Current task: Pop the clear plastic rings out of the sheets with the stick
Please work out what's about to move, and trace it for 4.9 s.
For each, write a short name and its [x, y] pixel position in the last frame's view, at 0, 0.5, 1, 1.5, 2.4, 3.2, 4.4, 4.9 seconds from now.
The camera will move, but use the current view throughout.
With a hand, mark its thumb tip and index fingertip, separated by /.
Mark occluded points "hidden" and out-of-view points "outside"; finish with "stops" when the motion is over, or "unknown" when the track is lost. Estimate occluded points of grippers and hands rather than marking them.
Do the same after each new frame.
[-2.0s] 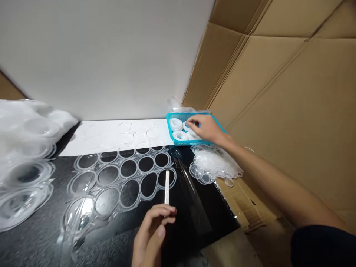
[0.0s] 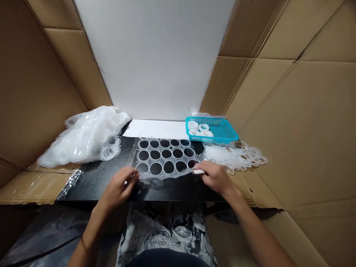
white flat stick: [199, 171] [213, 180] [166, 133] [162, 124] [193, 154] [193, 155] [197, 169] [193, 165]
clear plastic sheet of rings: [166, 156] [167, 166] [167, 166] [157, 160] [155, 157] stops
left hand: [137, 176]/[138, 178] [128, 153]/[127, 151] [148, 129]/[145, 127] [140, 119]/[140, 120] [188, 185]/[186, 174] stops
right hand: [202, 171]/[194, 171] [203, 174]/[199, 170] [164, 134]/[165, 130] [159, 126]/[161, 126] [182, 159]/[182, 161] [184, 160]/[184, 163] [185, 167]/[179, 166] [184, 158]/[178, 157]

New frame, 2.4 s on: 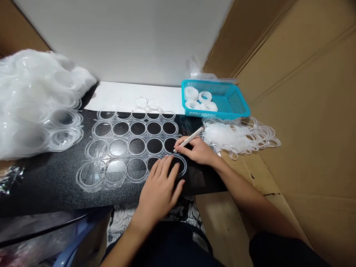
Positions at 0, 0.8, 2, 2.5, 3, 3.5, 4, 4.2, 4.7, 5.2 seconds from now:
white flat stick: [189, 139] [190, 139] [194, 159] [188, 153] [187, 96] [175, 141] [174, 146] [170, 154] [173, 140] [172, 159]
left hand: [180, 179]/[179, 164] [181, 178]/[179, 164] [183, 176]/[179, 160] [184, 177]/[179, 161] [183, 180]/[180, 165] [165, 178]/[162, 164] [167, 175]/[162, 159] [167, 175]/[162, 158] [164, 180]/[161, 162] [165, 179]/[162, 161]
right hand: [175, 146]/[175, 148] [176, 148]/[176, 150] [177, 157]/[169, 155] [176, 144]/[169, 141] [175, 97]/[169, 95] [159, 151]/[156, 153] [157, 154]/[153, 156] [157, 156]/[152, 155] [157, 151]/[153, 153] [156, 159]/[151, 158]

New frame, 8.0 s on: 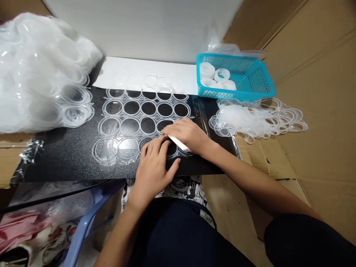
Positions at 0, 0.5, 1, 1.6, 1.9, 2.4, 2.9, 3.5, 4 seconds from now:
white flat stick: [179, 144] [188, 120] [186, 121] [171, 133] [169, 112] [172, 62] [189, 117] [263, 156] [203, 189]
thin clear plastic ring: hidden hidden hidden hidden hidden hidden [165, 159] [163, 168] [166, 172]
thin clear plastic ring: hidden hidden hidden hidden hidden hidden [166, 155] [164, 166] [167, 168]
left hand: [177, 158]/[173, 141] [177, 160]/[173, 143] [177, 160]/[174, 143] [179, 162]/[174, 144] [179, 162]/[174, 147] [178, 162]/[175, 150] [153, 131]/[179, 127] [151, 145]/[175, 133] [149, 147]/[175, 134]
right hand: [167, 135]/[162, 134] [170, 132]/[165, 134] [170, 131]/[165, 134] [165, 130]/[161, 131] [164, 114]/[162, 118] [158, 71]/[161, 79] [167, 145]/[159, 147] [201, 151]/[191, 143] [182, 166]/[177, 158]

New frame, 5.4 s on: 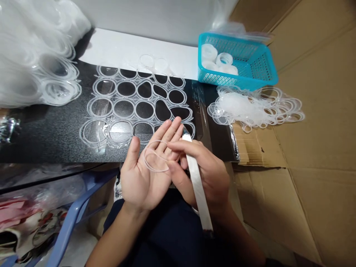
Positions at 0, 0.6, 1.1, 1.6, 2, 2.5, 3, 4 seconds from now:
white flat stick: [197, 184] [192, 208] [194, 195] [198, 197] [193, 202] [182, 207] [191, 211] [171, 163]
thin clear plastic ring: [158, 158] [155, 195] [154, 179] [150, 185] [152, 187] [151, 192] [155, 193] [157, 162]
thin clear plastic ring: [158, 154] [158, 155] [158, 153] [153, 157] [152, 159] [150, 164] [144, 166] [158, 158]
left hand: [137, 133]/[165, 118] [142, 136]/[165, 119] [137, 136]/[154, 115] [121, 134]/[152, 111] [103, 145]/[153, 111] [93, 155]/[154, 116] [82, 157]/[145, 114] [131, 136]/[165, 123]
right hand: [171, 159]/[163, 147] [164, 178]/[154, 156] [176, 166]/[173, 153] [180, 173]/[180, 161] [171, 179]/[176, 166] [168, 174]/[164, 167] [169, 177]/[168, 172] [161, 147]/[154, 144]

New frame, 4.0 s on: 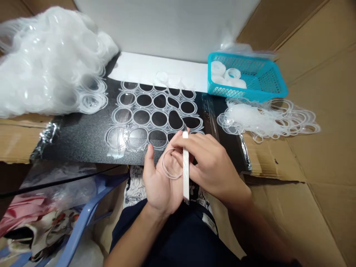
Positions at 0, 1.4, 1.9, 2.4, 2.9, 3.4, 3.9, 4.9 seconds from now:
white flat stick: [186, 167] [250, 61] [180, 106] [199, 98] [220, 104] [183, 106] stops
left hand: [152, 141]/[181, 130] [188, 142]/[194, 138] [165, 145]/[162, 127] [151, 145]/[149, 132] [162, 157]/[168, 152] [158, 139]/[163, 136] [152, 138]/[159, 138] [150, 137]/[153, 138]
right hand: [177, 151]/[171, 149] [245, 49]/[241, 54] [160, 106]/[151, 112] [183, 97]/[182, 103] [195, 110]/[193, 115] [165, 118]/[163, 120] [162, 120]/[164, 120] [162, 122]/[166, 120]

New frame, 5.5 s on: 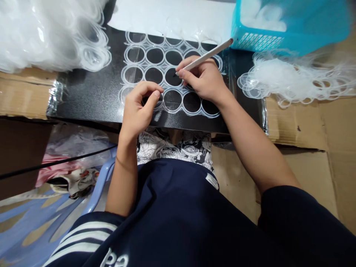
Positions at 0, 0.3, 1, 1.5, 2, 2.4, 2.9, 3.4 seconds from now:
white flat stick: [204, 58] [203, 57] [202, 74] [185, 90] stops
right hand: [175, 73]/[178, 73] [175, 74]/[178, 75] [177, 75]/[174, 70] [181, 73]/[178, 72] [179, 74]/[178, 71] [183, 79]/[177, 78] [178, 142]/[165, 137] [175, 149]/[164, 146]

